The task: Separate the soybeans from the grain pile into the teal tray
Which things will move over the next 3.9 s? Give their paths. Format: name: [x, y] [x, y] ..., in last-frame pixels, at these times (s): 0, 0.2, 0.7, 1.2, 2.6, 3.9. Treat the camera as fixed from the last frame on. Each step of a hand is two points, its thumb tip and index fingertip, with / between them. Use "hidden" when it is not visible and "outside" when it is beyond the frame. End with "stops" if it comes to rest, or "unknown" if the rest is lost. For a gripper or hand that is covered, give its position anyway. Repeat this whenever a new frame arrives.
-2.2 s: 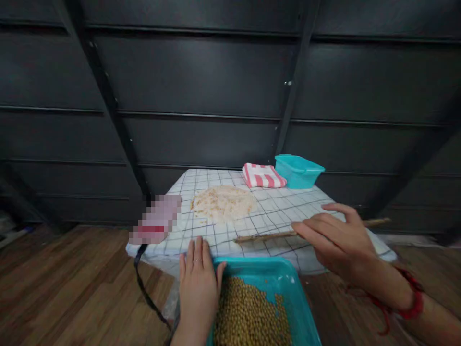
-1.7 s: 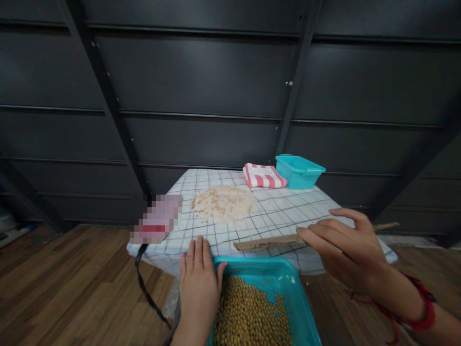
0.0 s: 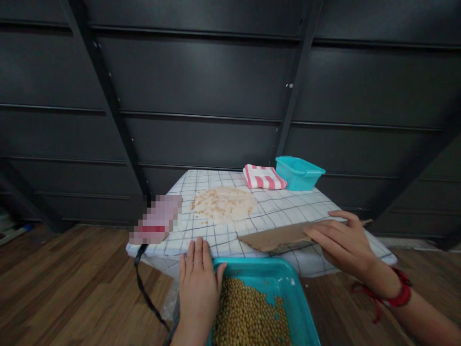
brown cardboard strip: [297, 235] [281, 219] [291, 188] [299, 197] [309, 203] [312, 220]
right hand: [322, 234]/[306, 236] [295, 222]/[283, 221] [303, 181]/[288, 181] [311, 189]/[297, 190] [319, 197]/[307, 197] [331, 215]/[314, 214]

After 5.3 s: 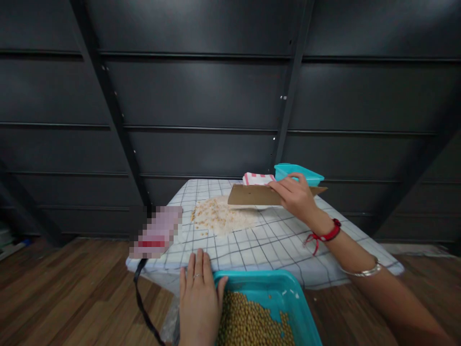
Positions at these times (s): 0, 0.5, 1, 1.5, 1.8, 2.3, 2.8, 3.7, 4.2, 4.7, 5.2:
brown cardboard strip: [271, 195] [250, 189] [235, 192] [236, 194] [239, 197] [246, 198] [254, 211] [256, 223] [258, 222] [262, 224] [265, 228]
right hand: [278, 187]/[268, 188] [254, 181]/[245, 182] [243, 184]/[233, 186] [243, 187]/[235, 188] [252, 189]/[242, 192] [257, 189]/[249, 191] [273, 197]/[260, 203] [274, 212]/[260, 219] [278, 212]/[265, 219] [283, 215]/[272, 219] [288, 218]/[276, 223]

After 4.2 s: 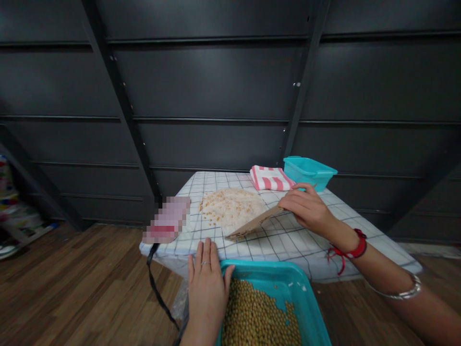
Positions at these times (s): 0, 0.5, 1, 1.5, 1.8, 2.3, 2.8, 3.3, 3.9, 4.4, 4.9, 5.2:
brown cardboard strip: [269, 213] [273, 215] [276, 219] [278, 221] [273, 219] [273, 216] [272, 217] [272, 222] [275, 223] [271, 219] [272, 225] [275, 227]
right hand: [290, 203]/[276, 210] [296, 206]/[283, 210] [301, 210]/[289, 214] [302, 213]/[289, 218] [296, 212]/[284, 216] [296, 209]/[284, 213] [295, 211]/[282, 214] [294, 218]/[281, 220] [297, 219]/[285, 222] [292, 214]/[281, 217] [294, 219]/[283, 222] [296, 221]/[284, 224]

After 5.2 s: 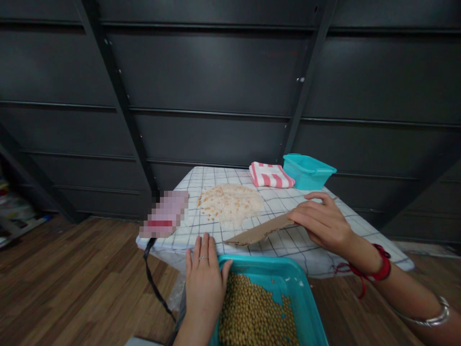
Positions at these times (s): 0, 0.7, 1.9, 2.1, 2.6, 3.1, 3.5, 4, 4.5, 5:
brown cardboard strip: [277, 223] [282, 232] [299, 251] [297, 209] [302, 205] [327, 236] [331, 227] [297, 209] [279, 210] [295, 179]
right hand: [299, 218]/[287, 220] [305, 227]/[292, 231] [333, 245]/[312, 251] [316, 205]/[303, 207] [314, 197]/[304, 196] [358, 234]/[338, 237] [362, 225]/[345, 229] [310, 208]/[299, 208] [289, 213]/[279, 214] [305, 169]/[291, 169]

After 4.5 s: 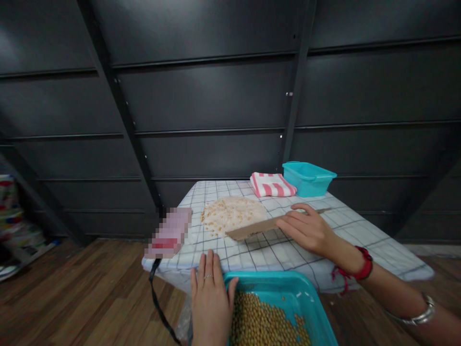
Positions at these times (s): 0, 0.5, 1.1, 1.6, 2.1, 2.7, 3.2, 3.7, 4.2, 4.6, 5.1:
brown cardboard strip: [275, 223] [287, 192] [288, 194] [292, 195] [286, 195] [281, 197] [284, 205] [288, 212] [285, 217] [285, 222] [287, 226]
right hand: [284, 226]/[275, 227] [296, 182]/[284, 183] [293, 187]/[280, 186] [296, 187]/[282, 187] [295, 187]/[281, 188] [289, 191]/[276, 192] [296, 197]/[280, 199] [298, 205]/[283, 208] [291, 213]/[279, 216] [295, 216]/[278, 221] [301, 220]/[281, 222]

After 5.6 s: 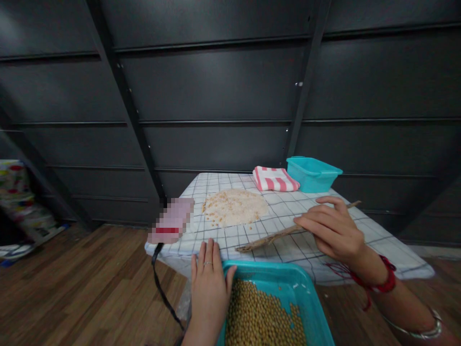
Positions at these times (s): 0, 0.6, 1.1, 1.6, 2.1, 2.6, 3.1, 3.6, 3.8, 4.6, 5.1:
brown cardboard strip: [293, 229] [316, 215] [308, 205] [315, 212] [313, 216] [310, 219] [311, 221] [312, 223] [312, 223] [311, 223] [322, 246]
right hand: [312, 222]/[293, 224] [334, 211]/[312, 211] [315, 200]/[300, 199] [326, 206]/[308, 205] [323, 213]/[307, 213] [320, 216]/[304, 217] [323, 219]/[303, 219] [323, 221]/[304, 221] [328, 222]/[308, 224] [328, 220]/[306, 219] [342, 242]/[318, 245]

